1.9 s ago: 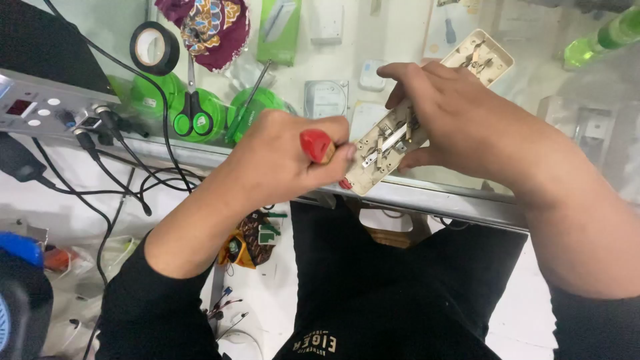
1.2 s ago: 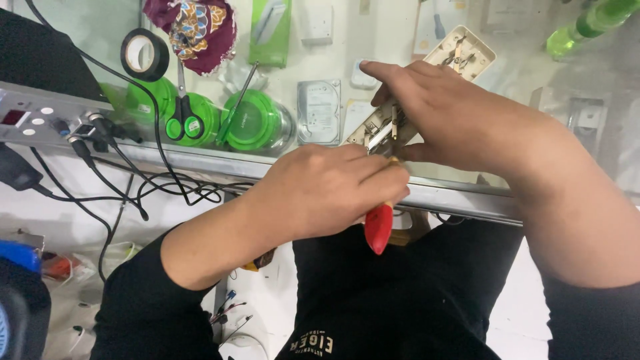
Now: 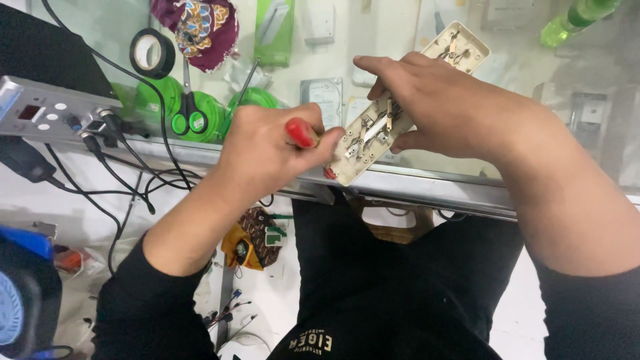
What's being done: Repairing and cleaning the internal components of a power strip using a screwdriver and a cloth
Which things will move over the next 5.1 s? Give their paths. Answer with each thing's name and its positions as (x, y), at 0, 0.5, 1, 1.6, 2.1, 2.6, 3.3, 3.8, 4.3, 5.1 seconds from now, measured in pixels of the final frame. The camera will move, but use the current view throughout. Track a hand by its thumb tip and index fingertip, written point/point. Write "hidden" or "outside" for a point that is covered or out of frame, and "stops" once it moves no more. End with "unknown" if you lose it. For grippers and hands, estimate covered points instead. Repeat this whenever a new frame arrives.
open beige power strip: (405, 104) (379, 89) (382, 107) (387, 109) (384, 117) (380, 123) stops
red-tipped wooden paintbrush: (313, 143) (318, 167) (322, 120) (344, 129) (327, 97) (338, 51) (319, 27) outside outside (404, 43)
left hand: (336, 130)/(309, 152) (341, 162)/(333, 165) (346, 115)/(332, 133) (371, 125)/(329, 137) (348, 89)/(329, 115) (363, 37)/(341, 69) (337, 3)/(329, 37) (379, 4)/(367, 6) outside (436, 57)/(418, 33)
right hand: (397, 151)/(358, 62) (389, 105)/(352, 69) (383, 86)/(375, 9) (380, 89)/(382, 15) (375, 95)/(378, 26) (381, 141)/(367, 38) (381, 138)/(370, 22) (374, 135)/(413, 9) (377, 135)/(409, 4) (375, 135)/(389, 35)

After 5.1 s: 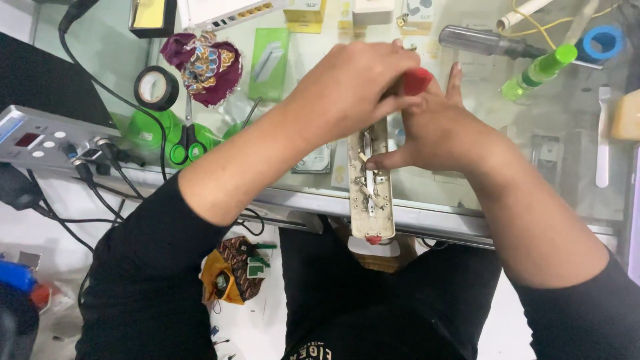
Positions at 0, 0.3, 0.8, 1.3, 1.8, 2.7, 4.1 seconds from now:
red-tipped wooden paintbrush: (395, 92) (398, 87) (391, 94) (403, 145) (396, 214) (352, 241) (333, 140)
left hand: (422, 106)/(407, 85) (421, 98)/(415, 75) (417, 97)/(391, 92) (426, 160)/(429, 119) (406, 231)/(404, 211) (379, 253)/(361, 241) (356, 144)/(344, 136)
right hand: (367, 168)/(379, 83) (368, 167)/(388, 109) (372, 171)/(374, 86) (415, 151)/(376, 110) (382, 155)/(366, 95) (382, 160)/(366, 98) (381, 160)/(367, 100)

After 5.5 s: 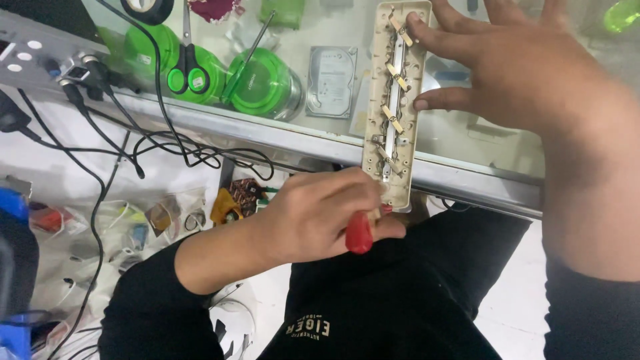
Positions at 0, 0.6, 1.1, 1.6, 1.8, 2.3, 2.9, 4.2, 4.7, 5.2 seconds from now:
open beige power strip: (395, 106) (405, 108) (405, 108) (405, 108) (405, 108) (405, 108) (405, 108) (418, 80) stops
red-tipped wooden paintbrush: (372, 213) (267, 139) (334, 46) (334, 40) stops
maroon patterned cloth: (212, 7) (212, 7) (212, 7) outside (318, 11) outside (428, 33) (325, 106) (339, 106) (335, 107)
left hand: (407, 235)/(370, 215) (297, 121)/(300, 121) outside/(323, 2) outside outside (346, 32)/(359, 13) (447, 24)/outside (368, 157)/(384, 148) (387, 165)/(415, 150) (366, 172)/(381, 153)
right hand: (420, 102)/(414, 20) (427, 101)/(419, 20) (434, 98)/(429, 15) (486, 10)/outside (469, 8)/outside outside (474, 1)/outside (412, 49)/(418, 17) (412, 43)/(422, 16) (416, 47)/(428, 20)

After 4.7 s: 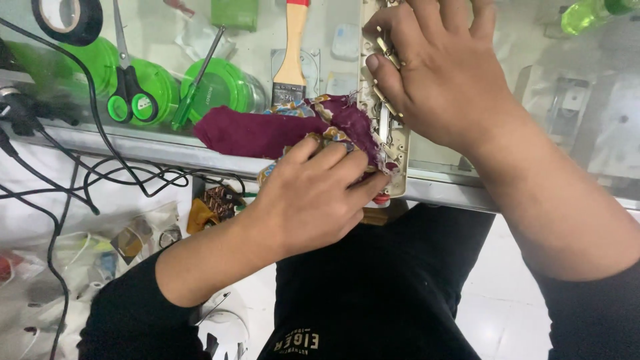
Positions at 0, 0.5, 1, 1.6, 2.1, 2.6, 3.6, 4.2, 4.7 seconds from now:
maroon patterned cloth: (305, 132) (300, 133) (301, 135) (304, 135) (292, 133) (293, 133) (278, 140) (280, 143) (291, 149)
left hand: (362, 188)/(389, 174) (342, 200)/(354, 178) (368, 207)/(367, 202) (356, 195)/(362, 196) (338, 180)/(340, 171) (356, 187)/(363, 173) (349, 154)/(354, 161) (351, 152)/(359, 157) (300, 139)/(318, 136)

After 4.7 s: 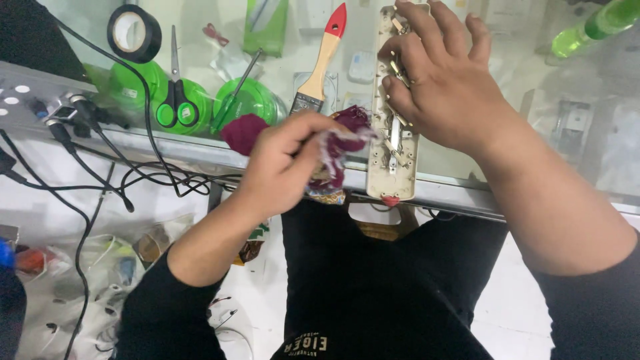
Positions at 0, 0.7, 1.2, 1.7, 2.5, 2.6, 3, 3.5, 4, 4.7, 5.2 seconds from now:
open beige power strip: (398, 103) (384, 117) (386, 109) (393, 85) (400, 92) (401, 91) (398, 93) (398, 99) (405, 94) (396, 86) (409, 96)
maroon patterned cloth: (315, 148) (326, 316) (474, 172) (448, 129) (463, 134) (465, 132) (447, 149) (443, 150) (427, 170) (423, 163) (428, 185)
left hand: (323, 141)/(339, 138) (280, 312)/(293, 303) (428, 208)/(364, 131) (390, 180)/(363, 131) (382, 180)/(364, 131) (384, 180)/(363, 132) (384, 180)/(362, 133) (385, 182)/(361, 135) (390, 193)/(366, 136) (373, 182)/(359, 131) (395, 195)/(365, 135)
right hand: (389, 83)/(393, 62) (366, 313)/(355, 267) (470, 187)/(466, 177) (418, 157)/(413, 150) (420, 168)/(415, 149) (426, 171)/(425, 156) (407, 197)/(396, 177) (417, 182)/(408, 181) (391, 226)/(381, 184) (375, 224)/(376, 173) (451, 225)/(427, 197)

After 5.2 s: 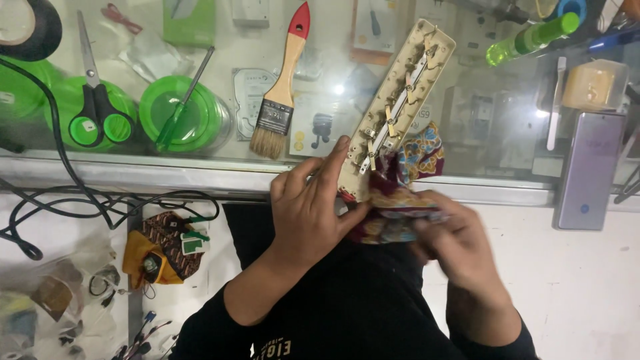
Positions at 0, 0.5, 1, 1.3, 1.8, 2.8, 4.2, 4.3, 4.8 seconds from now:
open beige power strip: (394, 111) (396, 109) (397, 110) (399, 111) (402, 117) (405, 121) (404, 128) (408, 132) (407, 135)
maroon patterned cloth: (402, 188) (468, 103) (462, 78) (464, 88) (463, 94) (464, 99) (462, 125) stops
left hand: (375, 201)/(344, 146) (379, 191)/(344, 144) (379, 189)/(342, 142) (375, 185)/(344, 143) (374, 187)/(344, 144) (375, 191)/(345, 144) (382, 181)/(356, 137) stops
right hand: (427, 223)/(402, 199) (417, 146)/(417, 124) (425, 145)/(410, 126) (430, 149)/(415, 125) (430, 166)/(409, 147) (446, 142)/(430, 147) (426, 163)/(422, 141) (434, 159)/(429, 149) (434, 159)/(426, 142)

